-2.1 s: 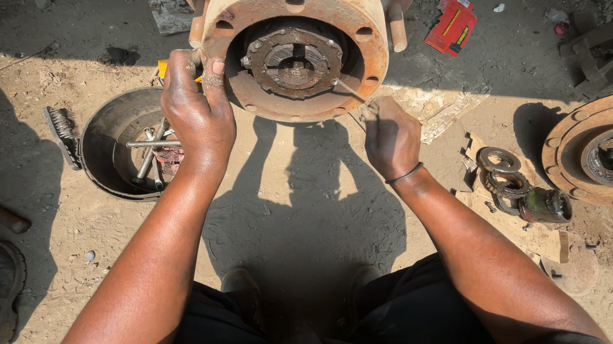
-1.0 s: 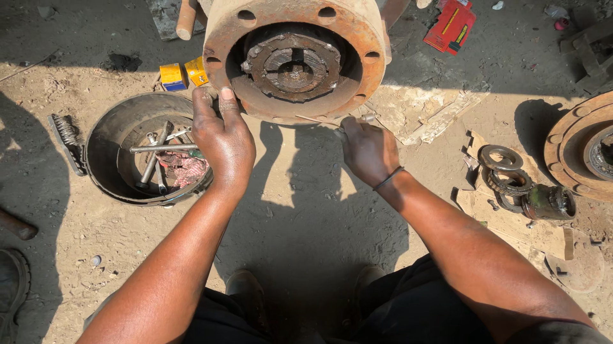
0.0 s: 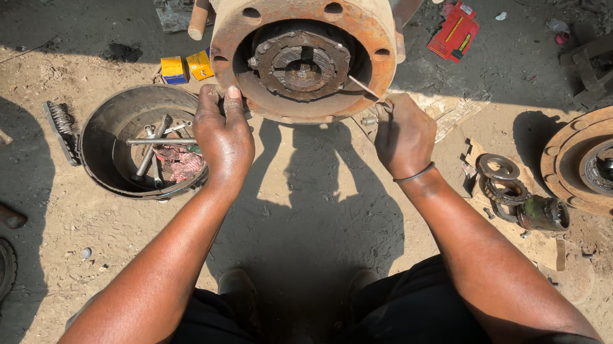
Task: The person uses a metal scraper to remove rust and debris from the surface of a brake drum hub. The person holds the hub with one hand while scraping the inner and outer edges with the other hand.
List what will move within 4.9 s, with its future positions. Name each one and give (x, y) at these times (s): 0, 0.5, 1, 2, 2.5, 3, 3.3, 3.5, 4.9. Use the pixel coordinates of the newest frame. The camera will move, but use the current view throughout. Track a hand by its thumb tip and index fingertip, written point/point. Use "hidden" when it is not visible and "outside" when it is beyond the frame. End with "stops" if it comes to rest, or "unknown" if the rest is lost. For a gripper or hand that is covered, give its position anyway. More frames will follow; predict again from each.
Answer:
metal scraper knife: (375, 96) (336, 121) (348, 114) (337, 125) (358, 107) (356, 109) (355, 109) (339, 122) (350, 107)
left hand: (234, 88)/(236, 97) (234, 87)/(236, 98) (233, 90)/(234, 96) (239, 98)/(243, 99) (245, 103)/(254, 105) (260, 113)/(274, 120) (269, 115)/(279, 127) (269, 113)/(278, 126) (263, 115)/(276, 125)
right hand: (375, 113)/(373, 108) (356, 125)/(363, 129) (360, 119)/(366, 125) (357, 126)/(362, 129) (360, 119)/(366, 125) (359, 117)/(366, 126) (358, 118)/(367, 125) (353, 128)/(362, 125) (360, 115)/(363, 121)

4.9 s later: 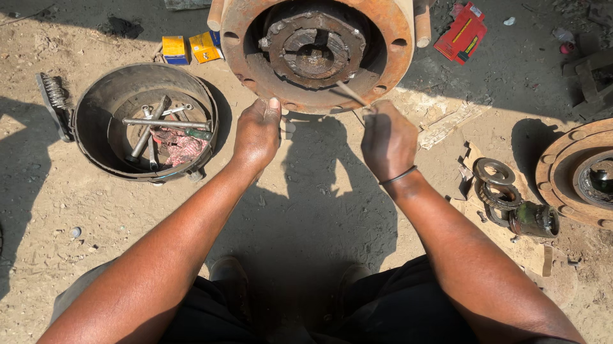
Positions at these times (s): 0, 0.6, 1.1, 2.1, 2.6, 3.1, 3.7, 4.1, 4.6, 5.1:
metal scraper knife: (362, 101) (371, 98) (369, 102) (391, 93) (362, 104) (354, 106) (351, 110) (352, 106) (350, 109) (386, 93)
left hand: (274, 101)/(285, 113) (273, 103)/(276, 122) (252, 75)/(218, 36) (257, 60)/(236, 64) (267, 78)/(246, 95) (271, 87)/(252, 109) stops
right hand: (372, 110)/(373, 117) (383, 114)/(385, 114) (375, 114)/(378, 120) (385, 108)/(388, 107) (371, 113)/(379, 117) (376, 112)/(382, 113) (371, 117)/(375, 115) (370, 114)/(373, 119) (373, 113)/(375, 120) (376, 105)/(382, 107)

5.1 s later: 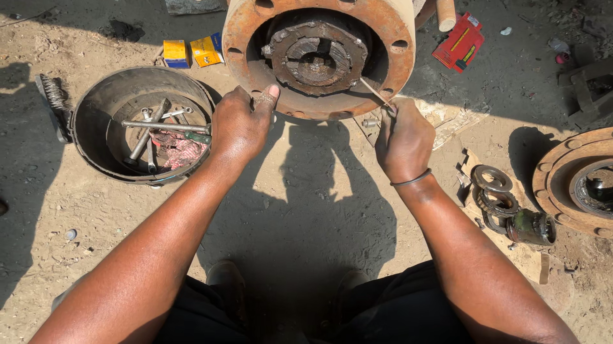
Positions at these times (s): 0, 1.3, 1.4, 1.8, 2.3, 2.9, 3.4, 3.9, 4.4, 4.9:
metal scraper knife: (384, 101) (353, 115) (349, 118) (376, 104) (351, 116) (350, 125) (376, 104) (372, 109) (350, 119) (369, 107)
left hand: (274, 94)/(254, 118) (295, 106)/(284, 129) (302, 117)/(280, 136) (269, 113)/(247, 103) (279, 115)/(248, 121) (277, 109)/(251, 105) (277, 113)/(241, 120) (268, 99)/(236, 108) (274, 103)/(244, 109) (274, 106)/(245, 113)
right hand: (374, 113)/(380, 115) (368, 123)/(372, 124) (366, 128)/(369, 125) (376, 120)/(381, 117) (373, 122)/(376, 118) (370, 127)/(375, 126) (378, 116)/(385, 116) (377, 122)/(384, 126) (370, 122)/(376, 123) (372, 121)/(379, 122)

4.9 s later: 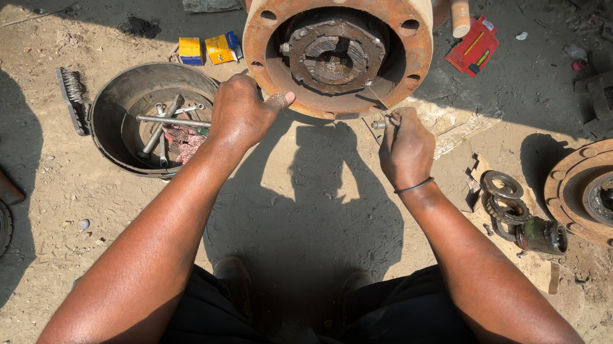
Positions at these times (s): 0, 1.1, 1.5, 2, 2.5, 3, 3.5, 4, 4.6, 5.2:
metal scraper knife: (385, 107) (362, 118) (356, 126) (354, 128) (372, 117) (383, 107) (380, 109) (359, 128) (360, 129) (359, 133)
left hand: (291, 102)/(261, 108) (296, 101)/(267, 107) (297, 102)/(269, 113) (300, 104)/(272, 118) (301, 107)/(273, 124) (302, 109)/(274, 124) (303, 108)/(275, 125) (306, 106)/(276, 124) (307, 110)/(277, 124) (267, 101)/(242, 92)
right hand: (387, 121)/(395, 123) (362, 130)/(372, 128) (352, 139)/(368, 140) (353, 141)/(370, 139) (367, 129)/(385, 131) (369, 123)/(388, 124) (371, 128)/(381, 131) (367, 135)/(379, 129) (361, 139)/(377, 135) (354, 152)/(359, 155)

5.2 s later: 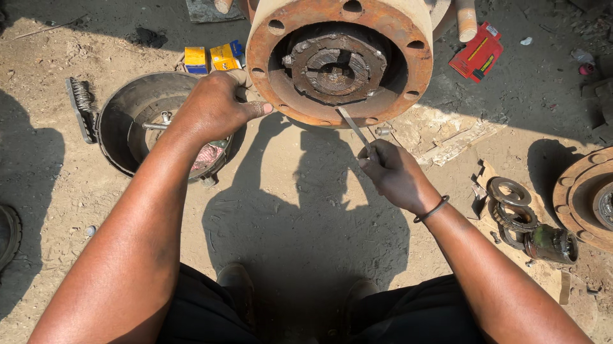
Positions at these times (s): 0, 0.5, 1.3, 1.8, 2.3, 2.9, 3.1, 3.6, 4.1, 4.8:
metal scraper knife: (364, 141) (350, 152) (313, 142) (312, 145) (312, 147) (316, 144) (317, 145) (309, 141) (308, 142) (327, 144)
rusty brake drum hub: (339, 59) (342, 63) (348, 65) (353, 64) (355, 66) (358, 66) (359, 66) (359, 67) (355, 68) (361, 68)
left hand: (272, 111)/(248, 102) (264, 81)/(246, 83) (266, 86)/(251, 80) (270, 66)/(258, 57) (270, 71)/(259, 72) (272, 80)/(262, 84) (273, 81)/(260, 87) (274, 87)/(269, 94) (275, 99)/(260, 116) (274, 72)/(270, 65)
right hand: (360, 161)/(364, 164) (346, 158)/(341, 178) (308, 142)/(300, 154) (310, 150)/(301, 159) (310, 145)/(301, 156) (312, 146)/(302, 155) (313, 145)/(303, 152) (302, 147)/(293, 152) (307, 144)/(299, 154) (323, 135)/(304, 141)

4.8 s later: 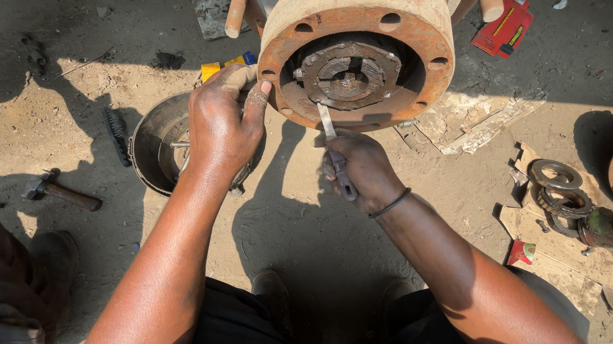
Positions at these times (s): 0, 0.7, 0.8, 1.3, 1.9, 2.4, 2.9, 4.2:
metal scraper knife: (333, 146) (314, 150) (315, 147) (317, 151) (317, 152) (322, 156) (330, 147) (321, 152)
left hand: (268, 83)/(264, 76) (263, 109)/(265, 76) (264, 113)/(264, 80) (270, 124)/(266, 120) (278, 137)/(266, 141) (272, 100)/(259, 72) (273, 84)/(256, 81) (289, 103)/(273, 123)
right hand: (327, 137)/(310, 146) (312, 148)/(303, 155) (310, 151)/(304, 159) (311, 148)/(305, 155) (313, 153)/(314, 164) (319, 154)/(315, 163) (324, 146)/(317, 157) (310, 149)/(306, 156)

